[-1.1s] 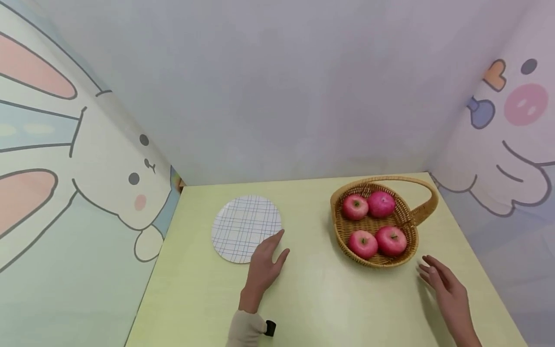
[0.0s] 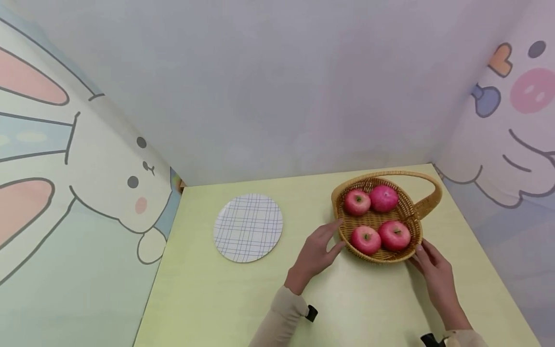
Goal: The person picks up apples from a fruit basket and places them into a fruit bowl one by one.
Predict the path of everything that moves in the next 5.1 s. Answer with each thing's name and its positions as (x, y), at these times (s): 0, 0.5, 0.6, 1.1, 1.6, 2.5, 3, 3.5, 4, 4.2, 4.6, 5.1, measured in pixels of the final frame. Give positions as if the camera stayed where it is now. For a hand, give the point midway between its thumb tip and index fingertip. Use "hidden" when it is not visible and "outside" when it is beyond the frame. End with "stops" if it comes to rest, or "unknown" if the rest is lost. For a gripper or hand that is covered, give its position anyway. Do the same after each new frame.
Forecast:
red apple: (366, 240) (366, 240) (366, 240) (366, 240) (369, 241) (369, 238) (371, 230) (367, 230) (344, 232) (335, 232) (311, 233) (281, 225)
left hand: (347, 236) (360, 233) (364, 234) (377, 236) (382, 239) (377, 244) (382, 232) (378, 232) (355, 232) (345, 232) (319, 231) (287, 222)

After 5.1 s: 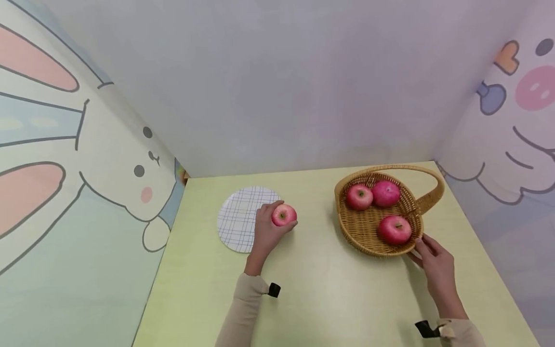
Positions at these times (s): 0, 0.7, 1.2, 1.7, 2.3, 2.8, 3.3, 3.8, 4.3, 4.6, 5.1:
red apple: (284, 217) (264, 207) (253, 201) (243, 200) stops
left hand: (290, 214) (267, 203) (254, 196) (243, 196) (238, 197) (236, 197) (236, 198) (236, 199) (234, 197) (241, 202) (269, 205)

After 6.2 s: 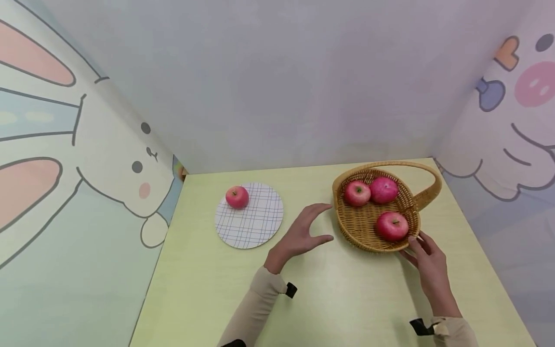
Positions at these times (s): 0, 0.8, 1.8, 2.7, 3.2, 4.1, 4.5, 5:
red apple: (392, 227) (392, 227) (393, 226) (395, 228) (395, 228) (393, 223) (392, 217) (380, 210)
left hand: (334, 225) (380, 225) (398, 225) (400, 227) (402, 227) (400, 225) (398, 217) (387, 211)

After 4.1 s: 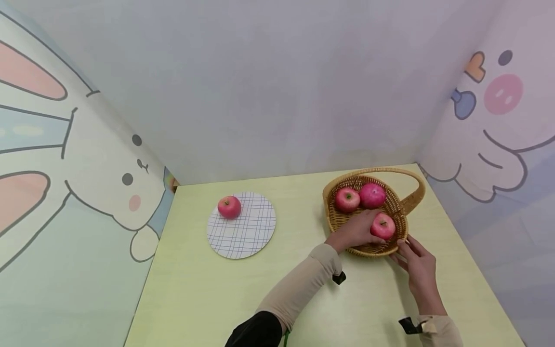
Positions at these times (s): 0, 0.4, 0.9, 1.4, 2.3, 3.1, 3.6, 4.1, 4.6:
red apple: (382, 227) (381, 220) (369, 214) (347, 216) (279, 207) (259, 200) stops
left hand: (388, 228) (387, 220) (376, 214) (353, 217) (281, 208) (258, 199) stops

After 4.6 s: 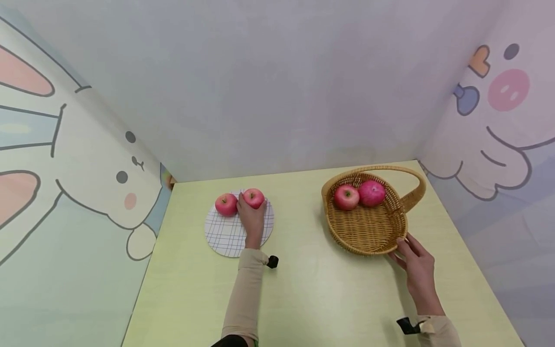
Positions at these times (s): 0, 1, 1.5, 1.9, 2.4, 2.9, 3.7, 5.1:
left hand: (251, 198) (255, 211) (264, 217) (277, 218) (299, 222) (322, 225) (351, 213) (351, 194)

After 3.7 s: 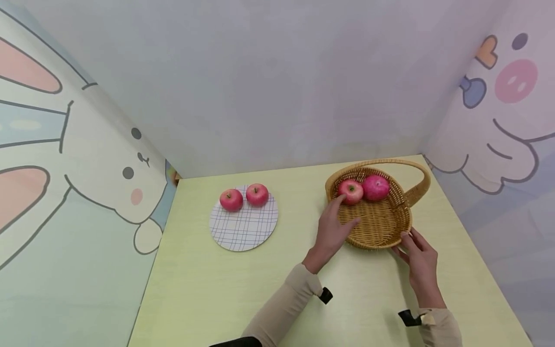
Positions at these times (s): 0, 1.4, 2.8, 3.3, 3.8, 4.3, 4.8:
red apple: (350, 192) (352, 191) (352, 191) (354, 192) (363, 198) (369, 208) (364, 217)
left hand: (355, 207) (355, 189) (357, 189) (358, 190) (368, 196) (377, 207) (373, 217)

